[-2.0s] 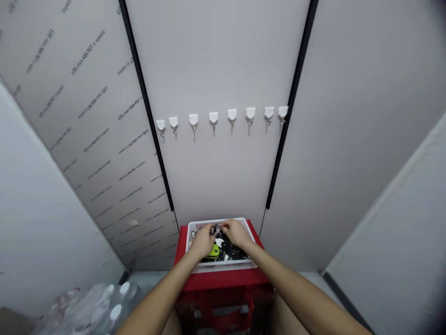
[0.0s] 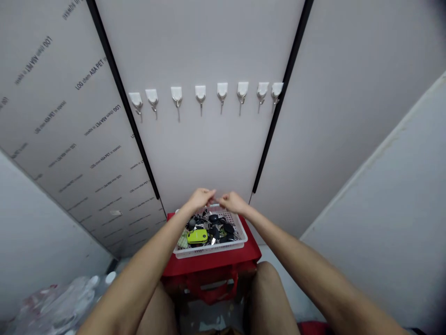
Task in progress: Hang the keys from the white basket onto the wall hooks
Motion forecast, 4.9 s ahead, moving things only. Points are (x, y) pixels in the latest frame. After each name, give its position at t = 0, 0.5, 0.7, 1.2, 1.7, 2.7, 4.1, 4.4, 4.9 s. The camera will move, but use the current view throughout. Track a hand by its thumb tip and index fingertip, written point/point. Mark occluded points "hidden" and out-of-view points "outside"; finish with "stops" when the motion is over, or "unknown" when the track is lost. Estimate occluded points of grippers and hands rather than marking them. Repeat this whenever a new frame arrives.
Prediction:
black-headed key bunch: hidden (221, 205) (229, 195) (255, 145) (271, 112) (272, 118) stops
left hand: (217, 189)/(215, 200) (216, 215)/(221, 204) (228, 199)/(231, 192) (253, 151)/(251, 145) (262, 136)/(263, 129) (210, 226)/(212, 227) (260, 121)/(264, 108) (258, 119)/(260, 108) (211, 192)/(214, 185)
right hand: (213, 198)/(223, 207) (226, 203)/(226, 207) (233, 187)/(233, 190) (267, 128)/(267, 135) (284, 96)/(279, 99) (225, 229)/(222, 231) (271, 98)/(266, 102) (269, 97)/(264, 99) (236, 185)/(231, 183)

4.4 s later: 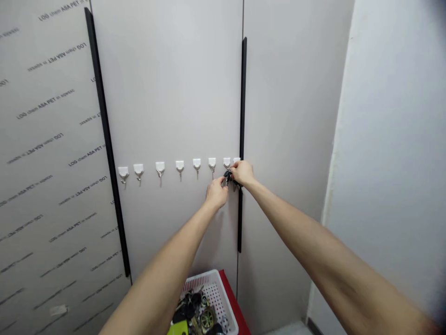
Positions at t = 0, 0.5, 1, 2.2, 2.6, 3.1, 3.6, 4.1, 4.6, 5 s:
black key on a ring: hidden hidden hidden (200, 267) (203, 264) (213, 218) (215, 185) stops
lime fob keychain with black strap: (178, 328) (178, 328) (178, 328) (178, 328) (178, 328) (178, 328) (178, 328) (178, 328) outside (167, 315)
left hand: (225, 188)/(226, 179) (190, 262)/(194, 252) (180, 304)/(189, 294) (189, 267)/(190, 267) (193, 250)/(193, 250) (203, 209)/(206, 208) (209, 190)/(213, 179) (166, 320)/(174, 308) (157, 324)/(163, 325) (165, 292)/(165, 294)
right hand: (231, 171)/(228, 171) (215, 251)/(210, 248) (190, 304)/(189, 297) (202, 258)/(202, 263) (204, 255)/(202, 258) (211, 205)/(212, 210) (216, 173)/(212, 171) (191, 304)/(185, 305) outside/(170, 330) (176, 299)/(171, 310)

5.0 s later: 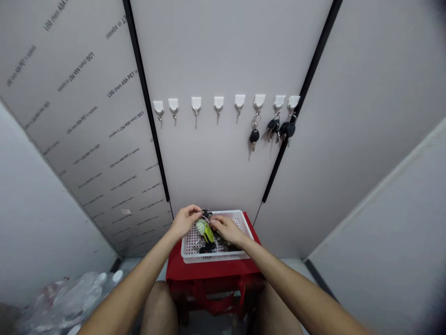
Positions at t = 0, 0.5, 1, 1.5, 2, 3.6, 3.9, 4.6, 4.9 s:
lime fob keychain with black strap: (206, 228) (209, 218) (217, 216) (238, 158) (237, 154) (233, 167) stops
silver key bunch with metal clasp: hidden hidden (209, 233) (209, 233) (209, 233) (213, 228) (213, 225) (219, 218) (212, 215)
left hand: (203, 214)/(203, 215) (209, 208)/(208, 207) (219, 206)/(217, 206) (240, 144)/(240, 140) (246, 131)/(245, 127) (211, 229)/(213, 225) unknown
right hand: (212, 220)/(207, 226) (220, 203)/(214, 208) (222, 187)/(223, 189) (244, 128)/(242, 124) (247, 112)/(247, 109) (221, 224)/(216, 221) (222, 219)/(220, 221) (226, 213)/(226, 210) (218, 209)/(215, 208)

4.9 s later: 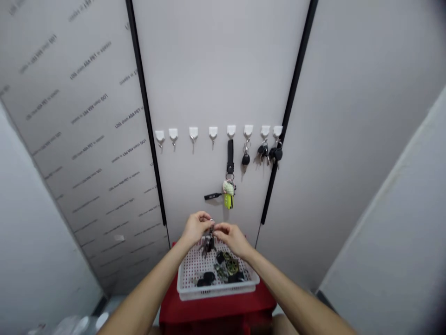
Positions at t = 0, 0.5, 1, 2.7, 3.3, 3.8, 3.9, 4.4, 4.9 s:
silver key bunch with metal clasp: (209, 240) (212, 165) stops
brass key bunch with black tag: (226, 265) (226, 265) (226, 265) (217, 232) (192, 157) (193, 163) stops
left hand: (215, 223)/(212, 221) (211, 166)/(214, 156) (209, 201)/(210, 191) (208, 214)/(205, 210) (190, 143)/(191, 140) (199, 200)/(201, 194) (207, 231)/(210, 225) (201, 270)/(205, 270) (205, 264)/(210, 259)
right hand: (215, 233)/(213, 232) (213, 150)/(211, 152) (221, 179)/(219, 172) (215, 217)/(213, 219) (196, 140)/(195, 141) (210, 191)/(204, 187) (220, 233)/(214, 232) (236, 267)/(235, 273) (241, 272)/(241, 269)

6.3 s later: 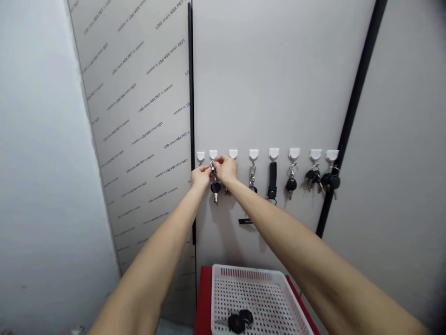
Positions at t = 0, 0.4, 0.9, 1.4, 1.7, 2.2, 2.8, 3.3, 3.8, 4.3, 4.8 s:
silver key bunch with metal clasp: (252, 183) (252, 183) (252, 183) (252, 183) (252, 183) (252, 183) (252, 183) (252, 183) (248, 193) (244, 180) (237, 170)
brass key bunch with black tag: (228, 191) (228, 191) (228, 191) (228, 191) (228, 191) (228, 191) (228, 191) (228, 191) (228, 191) (228, 191) (236, 177)
black key with silver clip: (215, 184) (212, 190) (212, 190) (212, 190) (212, 190) (212, 190) (212, 190) (212, 190) (211, 184) (207, 177) (199, 171)
pair of round black keys: (239, 321) (239, 321) (240, 314) (224, 234) (202, 183) (199, 176) (208, 181) (208, 181) (203, 175) (202, 169) (196, 168)
left hand: (212, 169)/(213, 168) (217, 215)/(217, 206) (239, 324)/(239, 316) (222, 231)/(221, 228) (198, 176)/(198, 174) (193, 182)/(195, 179) (267, 201)/(241, 165) (272, 199)/(245, 164) (215, 189)/(208, 178) (204, 171)/(197, 165) (199, 166)/(199, 159)
right hand: (214, 162)/(213, 163) (224, 214)/(218, 209) (252, 317)/(247, 318) (224, 225)/(223, 226) (202, 173)/(200, 171) (203, 174)/(199, 168) (278, 203)/(291, 165) (272, 200)/(283, 166) (249, 185)/(249, 190) (243, 166)/(241, 164) (239, 159)/(235, 161)

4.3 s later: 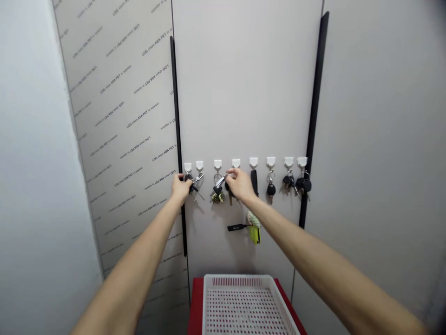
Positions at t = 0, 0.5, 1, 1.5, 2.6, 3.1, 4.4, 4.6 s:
lime fob keychain with black strap: (254, 221) (254, 221) (254, 221) (254, 221) (254, 221) (254, 221) (259, 192) (260, 240)
silver key bunch with metal clasp: (228, 187) (221, 178) (229, 266) (242, 316) (234, 317) hidden hidden hidden
brass key bunch with black tag: (217, 193) (221, 185) (210, 283) (227, 316) (251, 322) stops
black key with silver clip: (194, 186) (186, 181) (186, 177) (189, 185) (187, 163) (180, 166) hidden hidden
pair of round black keys: (188, 180) (182, 179) (180, 177) (186, 187) (182, 167) (170, 168) hidden hidden
left hand: (191, 180)/(185, 175) (186, 176)/(186, 169) (184, 175)/(189, 173) (186, 181)/(186, 177) (186, 160)/(188, 164) (179, 164)/(178, 168) (228, 318)/(232, 313) (223, 307)/(229, 301)
right hand: (226, 175)/(225, 173) (222, 168)/(219, 170) (232, 258)/(226, 262) (259, 323)/(247, 304) (203, 182)/(198, 175) (190, 175)/(189, 164) (264, 167)/(261, 173) (260, 209)/(261, 215)

